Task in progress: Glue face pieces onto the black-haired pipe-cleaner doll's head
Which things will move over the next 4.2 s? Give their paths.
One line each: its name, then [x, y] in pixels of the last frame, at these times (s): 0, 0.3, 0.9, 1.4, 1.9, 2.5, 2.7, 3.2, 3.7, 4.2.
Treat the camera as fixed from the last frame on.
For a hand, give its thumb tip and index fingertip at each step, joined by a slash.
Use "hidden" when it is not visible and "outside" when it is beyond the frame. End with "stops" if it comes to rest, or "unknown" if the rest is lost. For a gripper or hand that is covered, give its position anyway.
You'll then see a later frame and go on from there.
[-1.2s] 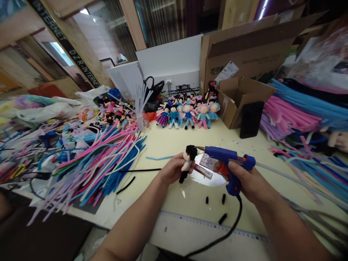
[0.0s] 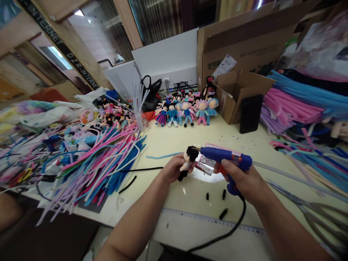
blue hot glue gun: [227, 159] [227, 158] [226, 159] [226, 159] [225, 159] [226, 159] [225, 159] [225, 160] [226, 160] [259, 165]
left hand: [187, 164]/[191, 162] [187, 164]/[191, 162] [187, 164]/[190, 162] [186, 163]/[190, 161] [186, 164]/[190, 160] [185, 163]/[189, 160] [184, 163]/[188, 160] [184, 162]/[188, 160] [183, 160]/[188, 157] [183, 157]/[186, 153]

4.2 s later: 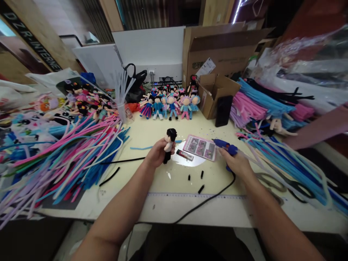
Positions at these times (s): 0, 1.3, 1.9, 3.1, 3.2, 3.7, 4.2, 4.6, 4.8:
black-haired pipe-cleaner doll: [170, 144] [167, 146] [167, 143] [176, 145] [178, 146] [181, 147] stops
short black pipe-cleaner piece: [201, 188] [185, 154] [178, 148] [189, 139] [189, 139] [190, 140] hidden hidden hidden
left hand: [169, 144]/[172, 142] [168, 147]/[171, 142] [177, 148]/[175, 134] [178, 152]/[180, 139] [180, 152]/[180, 139] stops
right hand: [220, 147]/[220, 149] [188, 154]/[188, 156] [180, 149]/[180, 150] [193, 142]/[190, 140] [193, 142]/[190, 140] [193, 143]/[189, 139] [195, 141]/[193, 142] [193, 143]/[189, 143] [193, 143]/[188, 136]

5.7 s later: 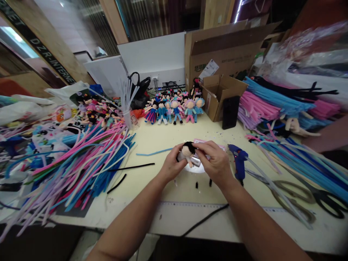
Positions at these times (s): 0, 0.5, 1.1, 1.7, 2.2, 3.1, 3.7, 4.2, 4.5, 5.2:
black-haired pipe-cleaner doll: [187, 153] [187, 157] [188, 159] stops
left hand: [187, 160]/[188, 144] [190, 164]/[193, 150] [193, 166]/[194, 157] [190, 164]/[191, 160] [192, 166]/[192, 161] stops

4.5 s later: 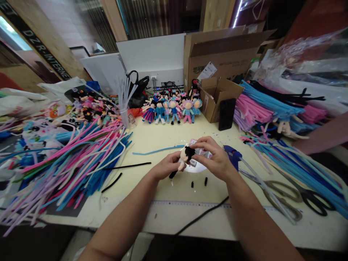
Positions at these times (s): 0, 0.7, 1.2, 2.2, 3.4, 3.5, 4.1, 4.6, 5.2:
black-haired pipe-cleaner doll: [183, 159] [183, 159] [183, 159] [183, 155] [175, 151] [175, 151] [176, 150] [177, 149] [182, 150]
left hand: [187, 166]/[187, 164] [186, 166]/[188, 163] [187, 167]/[188, 162] [187, 165]/[184, 148] [176, 151]/[179, 149] [176, 150]/[179, 150] [179, 153]/[181, 148] [180, 154]/[177, 147] [183, 156]/[179, 148]
right hand: [193, 155]/[191, 148] [195, 153]/[191, 146] [193, 154]/[189, 148] [187, 158]/[188, 144] [195, 144]/[195, 147] [195, 144]/[195, 148] [195, 146]/[193, 145] [194, 147]/[192, 145] [187, 151]/[191, 148]

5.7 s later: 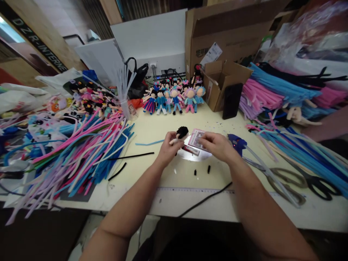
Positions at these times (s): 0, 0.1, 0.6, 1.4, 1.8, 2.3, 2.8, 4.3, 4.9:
blue hot glue gun: [238, 144] [238, 144] [238, 144] [236, 146] [225, 129] [209, 139] [206, 141] [208, 137] [209, 137]
left hand: [184, 143]/[178, 137] [182, 141]/[178, 135] [181, 141]/[179, 138] [182, 145]/[181, 129] [183, 139]/[179, 127] [185, 143]/[178, 130] [185, 144]/[178, 132] stops
right hand: [200, 142]/[202, 146] [205, 154]/[207, 156] [200, 150]/[201, 155] [230, 146]/[234, 151] [216, 132]/[216, 131] [204, 142]/[202, 145] [200, 145]/[201, 146] [204, 139]/[204, 147] [204, 139]/[204, 147]

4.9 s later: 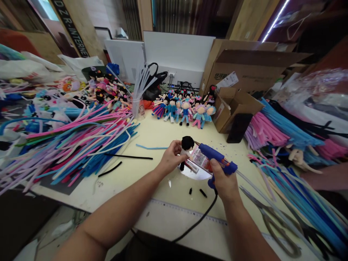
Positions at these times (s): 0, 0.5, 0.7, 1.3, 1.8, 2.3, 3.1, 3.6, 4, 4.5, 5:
blue hot glue gun: [216, 159] [215, 159] [215, 159] [214, 159] [213, 159] [212, 160] [212, 159] [218, 157] [245, 175] [241, 182] [241, 182]
short black pipe-cleaner piece: [203, 193] [203, 193] [203, 193] [203, 193] [203, 193] [203, 193] [203, 193] [203, 193] [203, 193] [203, 193] [203, 173]
right hand: [210, 159]/[207, 166] [208, 159]/[205, 161] [207, 159]/[205, 161] [207, 159]/[205, 164] [206, 160]/[205, 166] [205, 160]/[203, 165] [204, 160]/[202, 165] [211, 157]/[209, 158] [234, 172]/[235, 172] [234, 200]/[234, 204] [205, 177]/[205, 177]

